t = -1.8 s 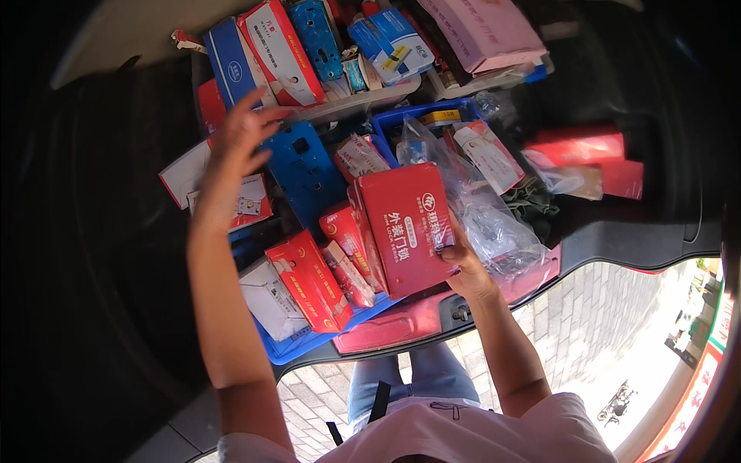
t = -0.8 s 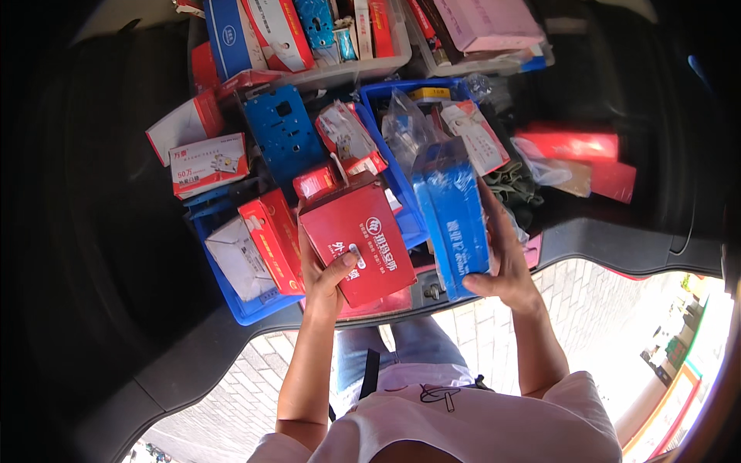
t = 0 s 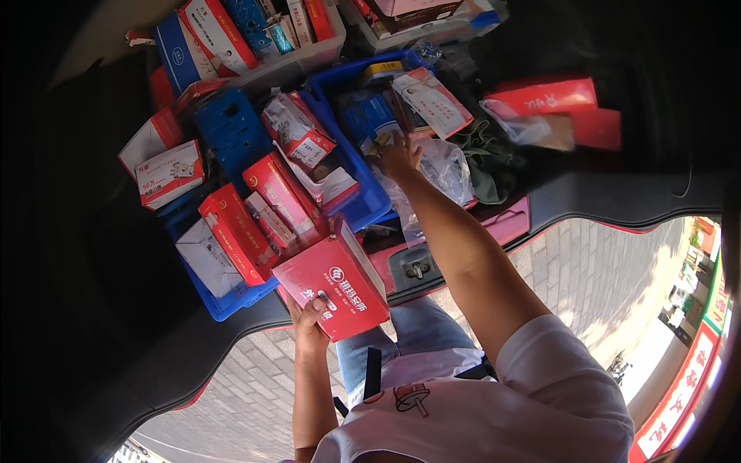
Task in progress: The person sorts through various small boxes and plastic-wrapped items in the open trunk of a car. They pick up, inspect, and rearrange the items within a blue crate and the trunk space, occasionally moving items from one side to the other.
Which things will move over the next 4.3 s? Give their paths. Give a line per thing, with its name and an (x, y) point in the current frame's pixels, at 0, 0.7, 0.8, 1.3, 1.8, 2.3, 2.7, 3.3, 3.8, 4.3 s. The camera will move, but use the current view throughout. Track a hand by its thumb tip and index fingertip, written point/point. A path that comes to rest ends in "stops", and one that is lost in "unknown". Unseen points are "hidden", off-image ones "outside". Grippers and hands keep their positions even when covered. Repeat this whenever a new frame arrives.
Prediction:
dark red door lock box: (333, 284) (385, 134) (379, 136) (356, 136) stops
small blue plastic-wrapped box: (370, 120) hidden hidden hidden hidden (347, 101) stops
slim white and red carton: (299, 21) (299, 21) (299, 21) (278, 8) outside outside (290, 15) (269, 1) stops
blue metal lock body: (250, 25) (250, 25) (250, 25) (250, 25) (250, 25) (250, 25) (250, 25) (254, 15) (252, 19) outside
clear plastic bag: (433, 179) (420, 193) stops
left hand: (318, 302)/(303, 267) (363, 163)/(324, 127) (240, 181)/(214, 153) (79, 162)/(69, 152) (63, 173)/(60, 140) (63, 177)/(59, 146) (66, 171)/(61, 142) (70, 169)/(64, 138) (69, 168)/(62, 140) (72, 161)/(65, 137)
right hand: (372, 162)/(377, 141) (397, 129)/(396, 105) (393, 131)/(391, 111) (275, 40)/(290, 19) (299, 14)/outside outside (295, 4)/outside (239, 21)/outside (244, 16)/(261, 5) outside

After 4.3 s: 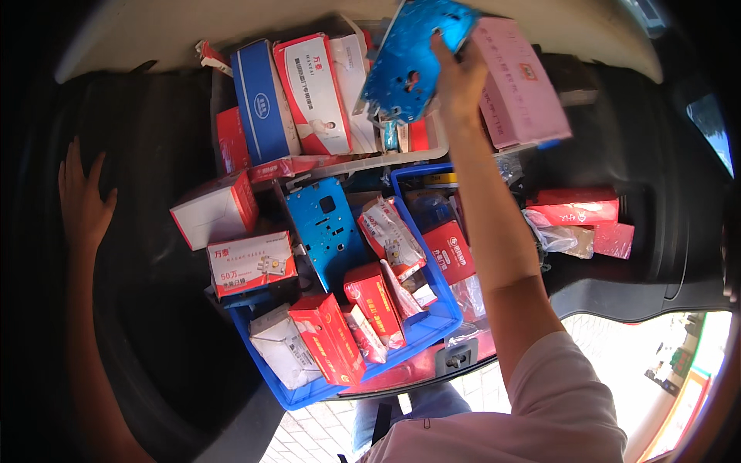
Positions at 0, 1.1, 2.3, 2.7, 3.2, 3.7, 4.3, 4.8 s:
blue metal lock body: (417, 58) (427, 82) hidden hidden hidden hidden hidden hidden
large white BDL box: (353, 93) (353, 93) (353, 93) (353, 93) (353, 93) (354, 95) (468, 101) (550, 333)
right hand: (432, 40)/(441, 41) (357, 126)/(377, 113) (393, 98)/(401, 75) (299, 81)/(325, 60) (343, 77)/(366, 60) (337, 60)/(357, 32) (568, 174)/(574, 151) (610, 343)/(608, 325)

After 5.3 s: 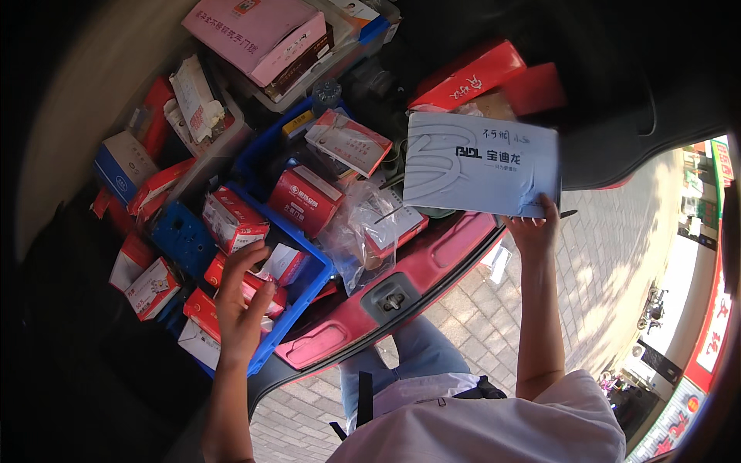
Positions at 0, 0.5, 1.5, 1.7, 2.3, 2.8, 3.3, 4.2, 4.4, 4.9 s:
large white BDL box: (482, 164) (465, 116) stops
clear packet with brass lock cylinder: (137, 116) (137, 116) (137, 116) (159, 104) (189, 91) (452, 275) (383, 228) hidden hidden hidden
clear plastic bag: (361, 231) (361, 231) (361, 231) (361, 231) (361, 231) (361, 231) (371, 224) (336, 247) (327, 253) (327, 253)
left hand: (268, 283)/(260, 251) (313, 332)/(300, 310) (68, 298)/(51, 281) (71, 305)/(53, 288) (64, 291)/(50, 276) (285, 249)/(281, 223) (338, 250)/(345, 224) (76, 315)/(57, 300) stops
right hand: (544, 194)/(534, 192) (501, 107)/(509, 116) (146, 124)/(153, 93) (158, 115)/(167, 86) (187, 87)/(191, 81) (460, 280)/(463, 256) (387, 236)/(404, 207) (125, 197)/(122, 156) (157, 203)/(154, 178) (156, 218)/(149, 198)

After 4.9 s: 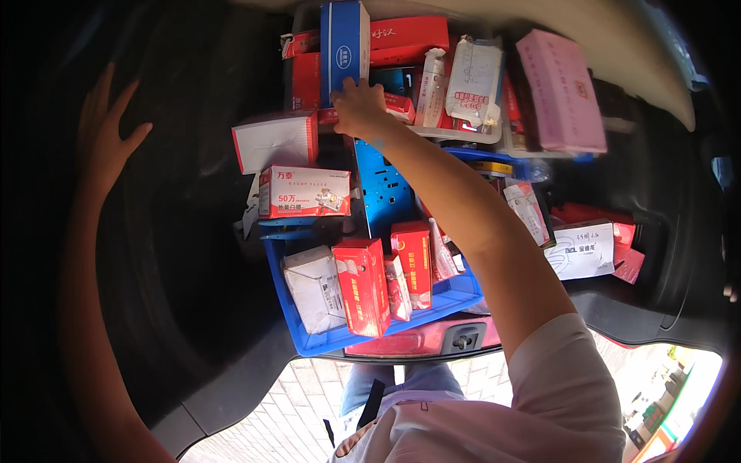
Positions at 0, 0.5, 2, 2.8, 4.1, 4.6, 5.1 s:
large red and white Wantai box: (396, 106) (410, 105) (478, 284) (410, 327) (419, 329) stops
flat glossy red box with white label: (347, 117) (364, 112) (516, 234) (374, 299) stops
large blue and white box: (345, 52) (345, 52) (345, 52) (345, 52) (376, 60) (595, 295) (567, 296)
left hand: (137, 117)/(134, 76) (136, 119)/(132, 78) (163, 86)/(152, 54) (323, 322)/(286, 294) (133, 136)/(134, 78) unknown
right hand: (338, 123)/(344, 98) (353, 119)/(360, 103) (579, 313)/(572, 283) (438, 289)/(457, 241) (380, 29)/(426, 1) (625, 316)/(646, 311) (591, 312)/(609, 306)

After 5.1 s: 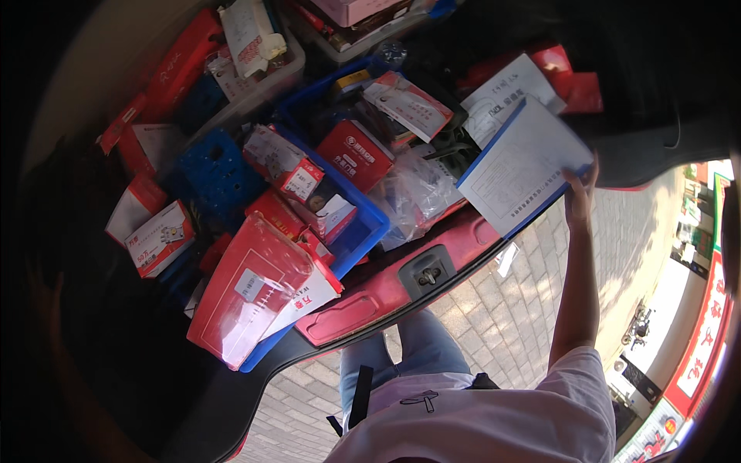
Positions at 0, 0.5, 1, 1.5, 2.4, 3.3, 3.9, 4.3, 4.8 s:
blue metal lock body: hidden hidden hidden hidden (236, 48) (236, 48) (242, 32) (259, 16) (244, 31)
worn white box with red stamp: (251, 35) (251, 35) (251, 35) (251, 35) (251, 35) (251, 35) (250, 55) (270, 47) (249, 57)
large blue and white box: (526, 167) (482, 99) stops
long red box with white logo: (179, 65) (179, 65) (201, 59) (204, 56) (172, 38) (511, 173) (452, 83) stops
right hand: (566, 172)/(590, 154) (336, 38)/(320, 9) (215, 19)/(238, 9) (224, 11)/(244, 4) outside (563, 139)/(558, 98) (233, 68)/(257, 22) (263, 48)/(277, 19) (247, 51)/(256, 37)

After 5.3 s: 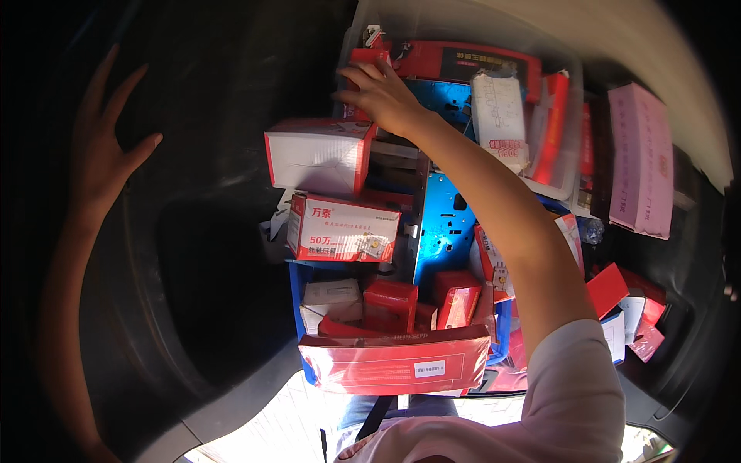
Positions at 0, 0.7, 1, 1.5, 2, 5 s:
red and white box with swoosh stripes: (370, 79) (423, 112) (417, 113) (619, 254) (596, 337) (590, 339)
right hand: (370, 97)/(334, 89) (451, 87)/(473, 77) (426, 108)/(466, 91) (691, 312)/(688, 281) (577, 379)/(577, 374) (419, 429)/(426, 423)

